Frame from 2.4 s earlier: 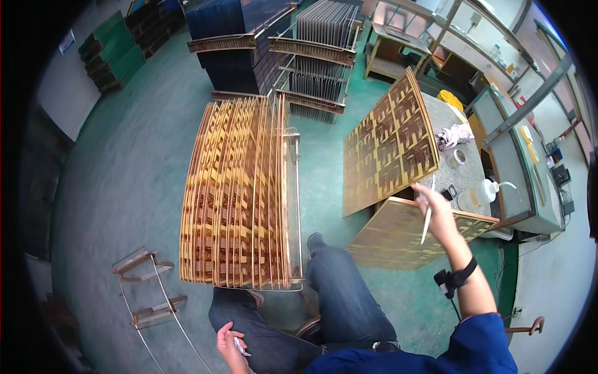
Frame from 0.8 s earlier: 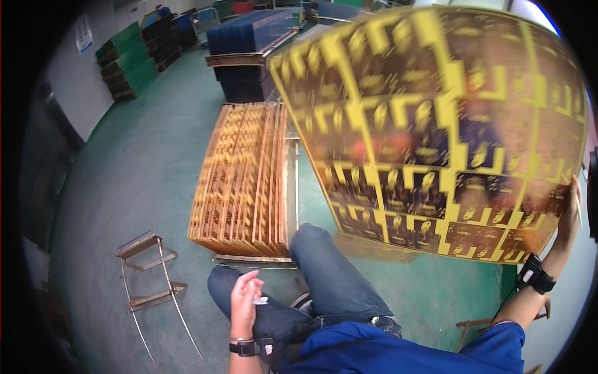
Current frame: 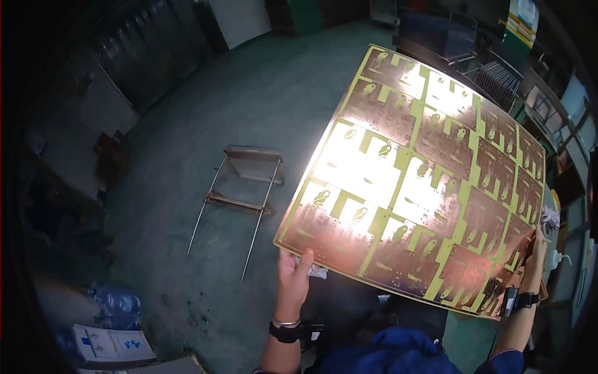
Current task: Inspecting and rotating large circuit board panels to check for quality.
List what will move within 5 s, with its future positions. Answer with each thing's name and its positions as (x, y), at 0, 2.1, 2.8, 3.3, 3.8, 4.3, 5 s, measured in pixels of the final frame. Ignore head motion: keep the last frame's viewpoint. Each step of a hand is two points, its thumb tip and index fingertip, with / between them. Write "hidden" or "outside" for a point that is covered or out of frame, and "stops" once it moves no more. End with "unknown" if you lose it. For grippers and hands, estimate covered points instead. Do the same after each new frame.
large copper and yellow circuit board panel: (435, 178) hidden (387, 162) (232, 200) (296, 183) (338, 182) (329, 202)
small crumpled white cloth: (316, 271) (251, 280) hidden hidden hidden hidden hidden
left hand: (310, 246)/(299, 229) (239, 264)/(241, 254) unknown

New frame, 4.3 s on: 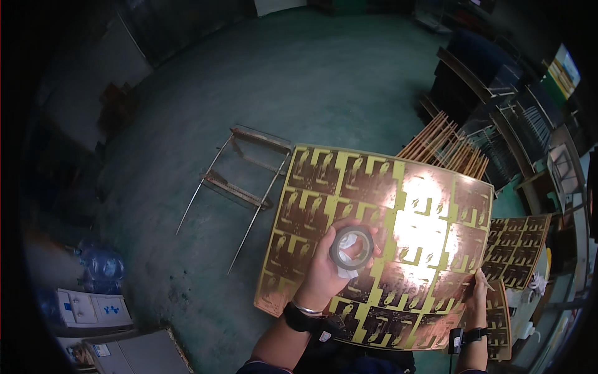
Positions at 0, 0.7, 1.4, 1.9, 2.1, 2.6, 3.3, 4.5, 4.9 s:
large copper and yellow circuit board panel: (385, 245) (379, 251) (449, 271) (409, 263) (387, 256) (345, 246) (385, 260) (369, 242) (371, 240)
roll of dark tape: (351, 247) (399, 273) (475, 315) (523, 353) hidden hidden hidden hidden hidden
thin white pen-shaped tool: (488, 284) (474, 276) (473, 331) (522, 356) (526, 361) (451, 333) (456, 313) (467, 289) (465, 291)
small crumpled white cloth: (347, 268) (385, 281) (422, 324) (345, 290) (311, 272) hidden hidden (257, 313) (257, 315)
left hand: (326, 227)/(355, 221) (398, 288)/(407, 248) (431, 309)/(430, 308) (357, 262)/(354, 259) (320, 263)/(321, 246) (225, 248)/(222, 246) (235, 267)/(246, 277) (232, 297)/(269, 298) (235, 303)/(268, 301)
right hand: (480, 268)/(473, 271) (471, 270)/(470, 268) (464, 329)/(483, 306) (522, 349)/(528, 355) (530, 355)/(532, 363) (453, 319)/(451, 313) (448, 301)/(442, 296) (459, 284)/(458, 282) (459, 286)/(456, 284)

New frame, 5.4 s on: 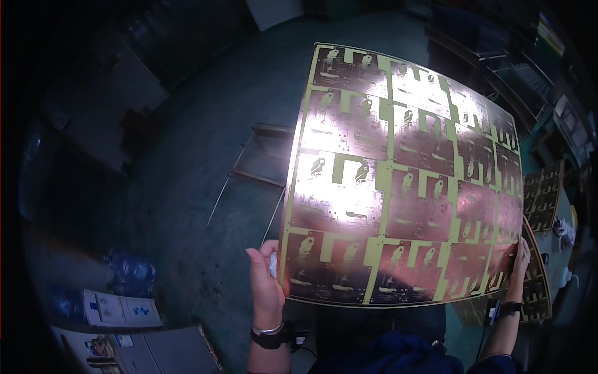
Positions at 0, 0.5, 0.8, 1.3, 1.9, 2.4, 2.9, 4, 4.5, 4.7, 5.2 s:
large copper and yellow circuit board panel: (420, 173) (416, 180) (423, 185) (451, 194) (463, 186) (475, 185) (474, 182) (417, 180) (412, 169) (412, 167) (426, 170)
thin white pen-shaped tool: (525, 246) (527, 244) (528, 239) (531, 251) (538, 256) (539, 258) (540, 259) (516, 250) (508, 249) (511, 251) (518, 239)
left hand: (246, 248)/(285, 250) (240, 250)/(277, 251) (236, 248)/(274, 250) (243, 244)/(267, 246) (256, 236)/(266, 245) (250, 235)/(258, 239) (249, 235)/(256, 241) (254, 267)/(278, 267) (267, 264)/(287, 268) (268, 263)/(285, 272) (280, 264)/(291, 283)
right hand: (521, 239)/(516, 237) (521, 235)/(517, 232) (523, 233)/(519, 227) (527, 236)/(522, 229) (532, 239)/(526, 227) (536, 241)/(528, 228) (535, 242)/(528, 230) (508, 241)/(504, 234) (499, 242)/(496, 236) (501, 240)/(496, 238) (510, 223)/(505, 225)

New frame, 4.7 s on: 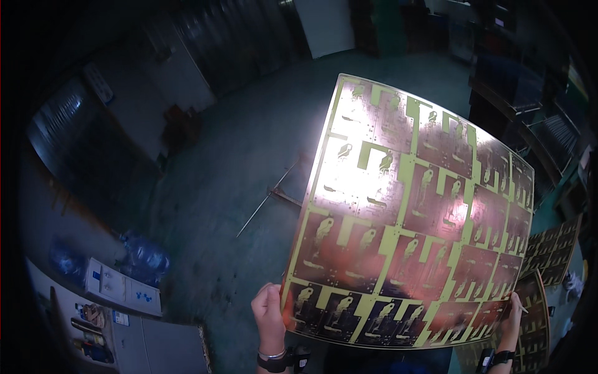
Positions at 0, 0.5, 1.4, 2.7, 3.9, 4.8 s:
large copper and yellow circuit board panel: (420, 220) (434, 223) (445, 234) (453, 234) (445, 269) (447, 264)
thin white pen-shaped tool: (521, 307) (530, 294) (535, 292) (546, 288) (529, 323) (523, 320)
left hand: (272, 286)/(285, 295) (283, 289)/(288, 305) (283, 289)/(291, 298) (302, 257)/(302, 256) (354, 285)/(360, 267) (338, 297)/(353, 291)
right hand: (513, 294)/(509, 291) (526, 277)/(520, 278) (533, 273)/(527, 277) (545, 265)/(541, 262) (533, 302)/(530, 291) (526, 302)/(525, 288)

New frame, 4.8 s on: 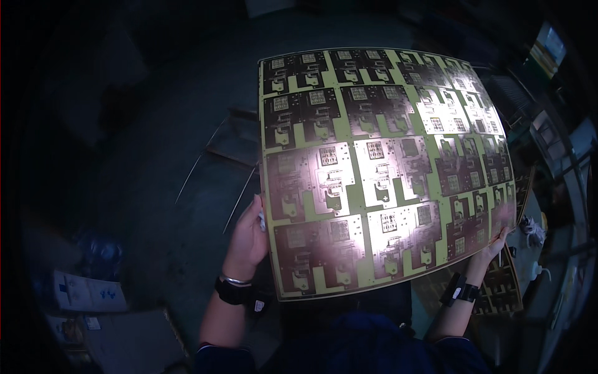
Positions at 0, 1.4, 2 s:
large copper and yellow circuit board panel: (392, 159) (418, 155) (424, 162)
thin white pen-shaped tool: (506, 249) (509, 249) (495, 253)
left hand: (252, 195)/(271, 188) (260, 214)/(270, 220) (257, 209)/(267, 221)

